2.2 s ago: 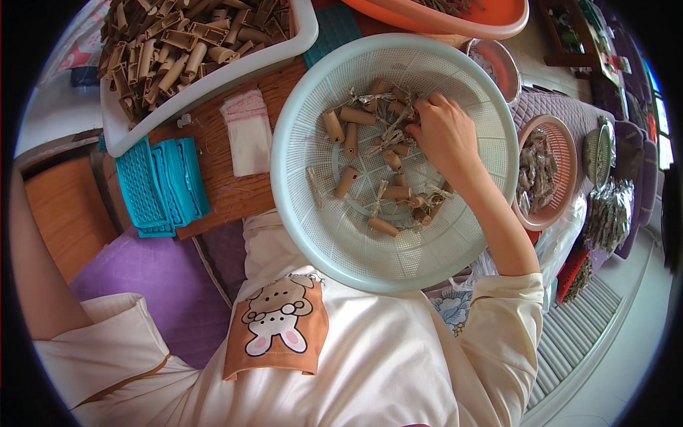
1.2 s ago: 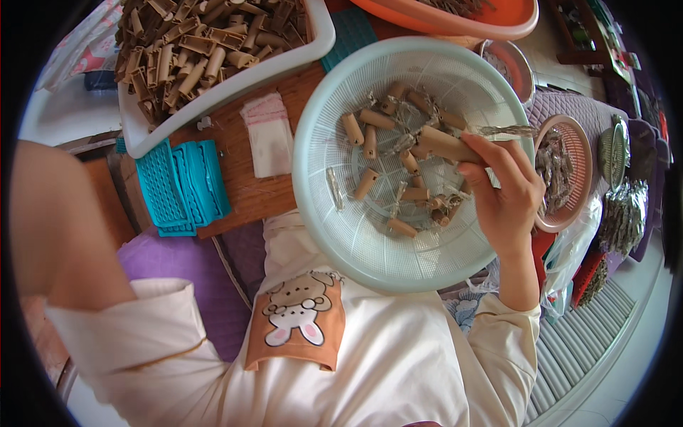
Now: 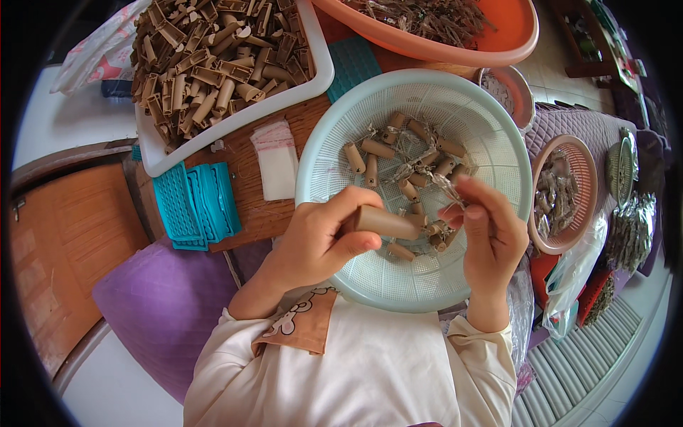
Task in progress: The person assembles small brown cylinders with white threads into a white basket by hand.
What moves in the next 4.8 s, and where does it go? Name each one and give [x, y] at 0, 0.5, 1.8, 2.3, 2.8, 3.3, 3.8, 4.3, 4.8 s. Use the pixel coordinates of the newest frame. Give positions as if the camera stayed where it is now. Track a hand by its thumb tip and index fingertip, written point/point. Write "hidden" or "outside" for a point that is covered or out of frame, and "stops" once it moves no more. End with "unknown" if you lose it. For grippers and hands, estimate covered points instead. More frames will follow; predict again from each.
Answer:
brown cylinder with thread: [385, 222] [394, 221] [395, 217] [383, 224] [394, 223] [403, 222] [397, 219] [391, 205] [391, 207]
small clear plastic bag: [275, 161] [275, 161] [274, 160] [343, 206] [389, 226] [373, 219] [375, 218] [378, 205] [393, 204]
left hand: [385, 246]/[374, 211] [376, 233]/[352, 206] [259, 166]/[254, 163] [313, 205]/[322, 198] [380, 241]/[383, 203] [386, 240]/[388, 199] [393, 241]/[389, 207] [392, 227]/[389, 184] [390, 198]/[396, 179]
right hand: [469, 211]/[464, 178] [399, 240]/[401, 200] [398, 226]/[392, 196] [405, 211]/[389, 199] [435, 222]/[430, 205] [421, 211]/[418, 201] [409, 208]/[406, 197] [390, 227]/[393, 181] [390, 242]/[412, 155]

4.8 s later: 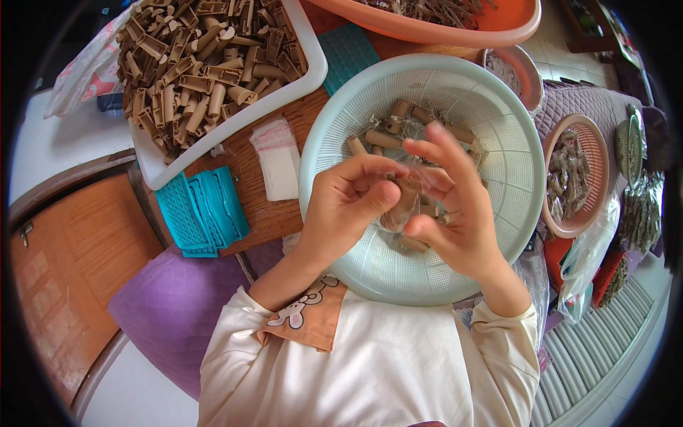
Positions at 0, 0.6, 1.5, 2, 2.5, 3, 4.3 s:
brown cylinder with thread: [399, 205] [403, 192] [409, 200] [412, 204] [420, 213] [502, 229] hidden
small clear plastic bag: [400, 201] [400, 197] [399, 215] [400, 201] [417, 210] [496, 223] hidden
brown cylinder with thread: [452, 157] [452, 157] [452, 157] [452, 157] [452, 157] [452, 157] [440, 183]
small clear plastic bag: [276, 159] [276, 159] [276, 159] [276, 159] [276, 159] [276, 159] [262, 155]
left hand: [397, 195]/[402, 173] [403, 221]/[388, 168] [380, 181]/[393, 162] [252, 141]/[250, 130] [398, 192]/[386, 185] [338, 205]/[331, 202] [257, 168]/[253, 163]
right hand: [400, 242]/[417, 149] [406, 226]/[392, 169] [402, 199]/[392, 171] [422, 190]/[410, 182] [436, 184]/[415, 185] [551, 208]/[530, 227] [450, 190]/[438, 149]

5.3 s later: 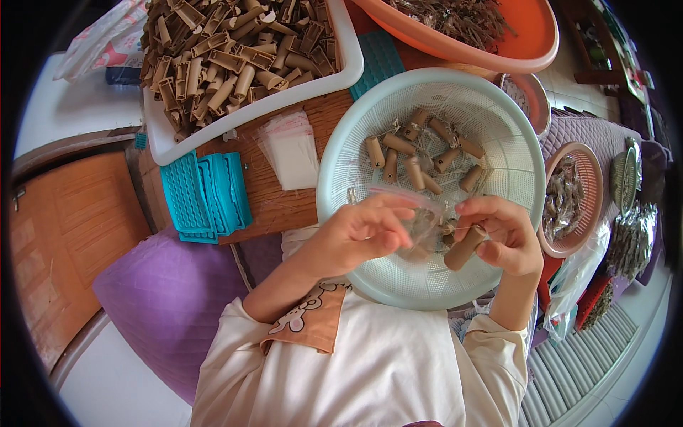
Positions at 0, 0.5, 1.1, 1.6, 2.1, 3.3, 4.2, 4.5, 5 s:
brown cylinder with thread: [464, 248] [440, 243] [497, 208] [483, 220] [476, 202] hidden [411, 201] [413, 197] [438, 215]
small clear plastic bag: [411, 219] [420, 230] [409, 199] [414, 203] [422, 218] [405, 206] [408, 198] [414, 194] [433, 215]
left hand: [399, 243]/[404, 244] [417, 267]/[417, 257] [388, 203]/[379, 199] [406, 220]/[390, 213] [405, 235]/[406, 209] [420, 224]/[424, 193] [431, 218]/[431, 175] [433, 212]/[432, 166] [451, 228]/[447, 200]
right hand: [484, 250]/[461, 211] [448, 246]/[437, 198] [511, 203]/[515, 198] [496, 209]/[506, 205] [480, 186]/[487, 181] [437, 212]/[440, 189] [414, 235]/[429, 183] [421, 226]/[436, 195] [457, 233]/[454, 177]

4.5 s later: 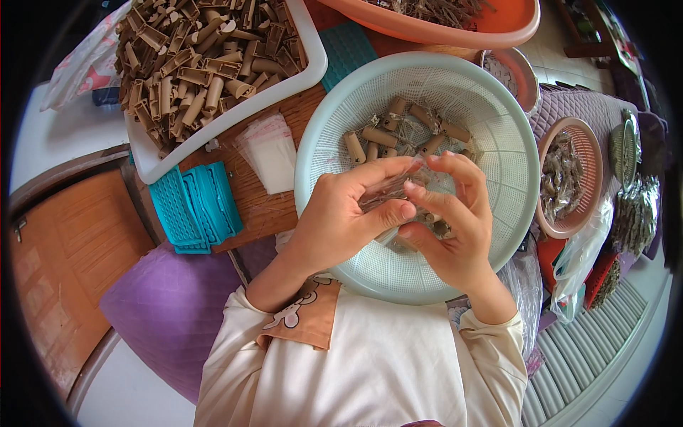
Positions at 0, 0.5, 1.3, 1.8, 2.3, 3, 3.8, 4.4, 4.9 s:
brown cylinder with thread: [386, 194] [411, 212] [406, 231] [429, 240] [446, 256] hidden hidden hidden hidden
small clear plastic bag: [391, 190] [409, 212] [399, 224] [425, 234] [440, 252] hidden hidden hidden hidden
brown cylinder with thread: [388, 155] [388, 155] [388, 155] [388, 155] [388, 155] [385, 168] [434, 192] [407, 213] [432, 191]
small clear plastic bag: [269, 153] [269, 153] [269, 153] [269, 153] [269, 153] [273, 154] [272, 157] [375, 219] [391, 198]
left hand: [411, 208]/[409, 158] [431, 224]/[425, 194] [370, 167]/[378, 166] [416, 223]/[406, 200] [386, 216]/[406, 214] [266, 158]/[245, 154] [250, 164]/[247, 161] [363, 223]/[365, 208] [366, 191]/[364, 185]
right hand: [402, 222]/[413, 189] [437, 229]/[432, 168] [414, 216]/[404, 197] [447, 216]/[427, 201] [492, 219]/[479, 248] [400, 175]/[392, 163] [443, 195]/[431, 129] [425, 207]/[414, 186] [416, 192]/[412, 166]

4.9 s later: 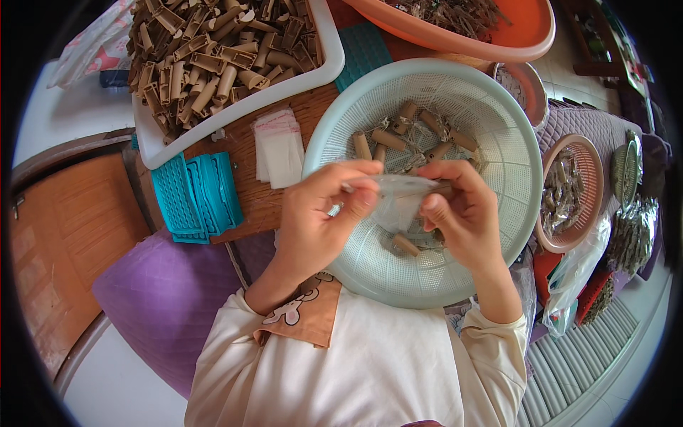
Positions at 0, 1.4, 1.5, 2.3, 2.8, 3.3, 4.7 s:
brown cylinder with thread: [438, 196] [427, 211] [432, 204] [430, 200] [412, 196] [396, 192] [416, 248]
small clear plastic bag: [397, 201] [363, 164] [361, 168] [394, 188] [398, 219] [378, 184] [415, 248]
left hand: [374, 192]/[372, 186] [393, 244]/[382, 212] [381, 216]/[374, 190] [378, 216]/[367, 173] [393, 241]/[388, 200] [398, 212]/[400, 174] [407, 217]/[418, 198]
right hand: [423, 197]/[421, 170] [460, 213]/[448, 196] [465, 203]/[455, 187] [451, 200]/[450, 178] [425, 202]/[417, 193] [404, 201]/[396, 172] [415, 225]/[409, 208]

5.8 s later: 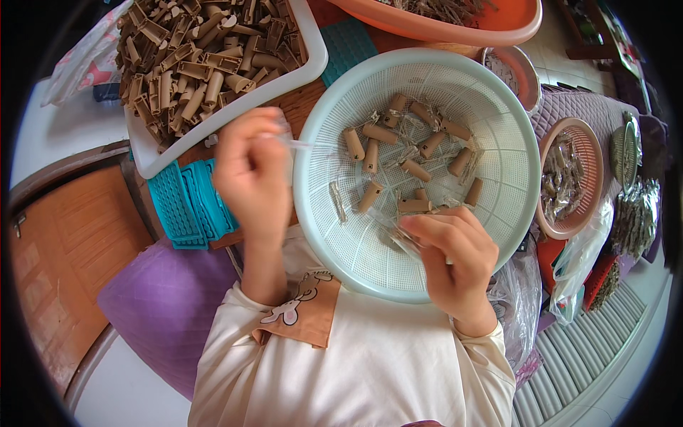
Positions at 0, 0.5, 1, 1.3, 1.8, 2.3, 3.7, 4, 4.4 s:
brown cylinder with thread: hidden [413, 262] [412, 275] [411, 251] [425, 243] [504, 225] hidden hidden hidden
small clear plastic bag: [404, 237] [412, 259] [411, 267] [411, 241] [425, 241] [504, 224] hidden hidden hidden
brown cylinder with thread: hidden hidden hidden hidden hidden [438, 223] [438, 223] [439, 218] [498, 156]
left hand: [265, 132]/[271, 124] [404, 252]/[397, 230] [377, 214]/[386, 211] [380, 204]/[396, 206] [394, 218]/[402, 219] [376, 230]/[391, 182] [79, 164]/[80, 157] [101, 168]/[113, 157] [117, 175]/[114, 168]
right hand: [423, 236]/[412, 226] [431, 245]/[415, 243] [424, 255]/[448, 265] [400, 262]/[418, 265] [401, 265]/[419, 211] [538, 229]/[494, 196] [448, 213]/[447, 181] [433, 218]/[435, 193] [503, 171]/[497, 153]

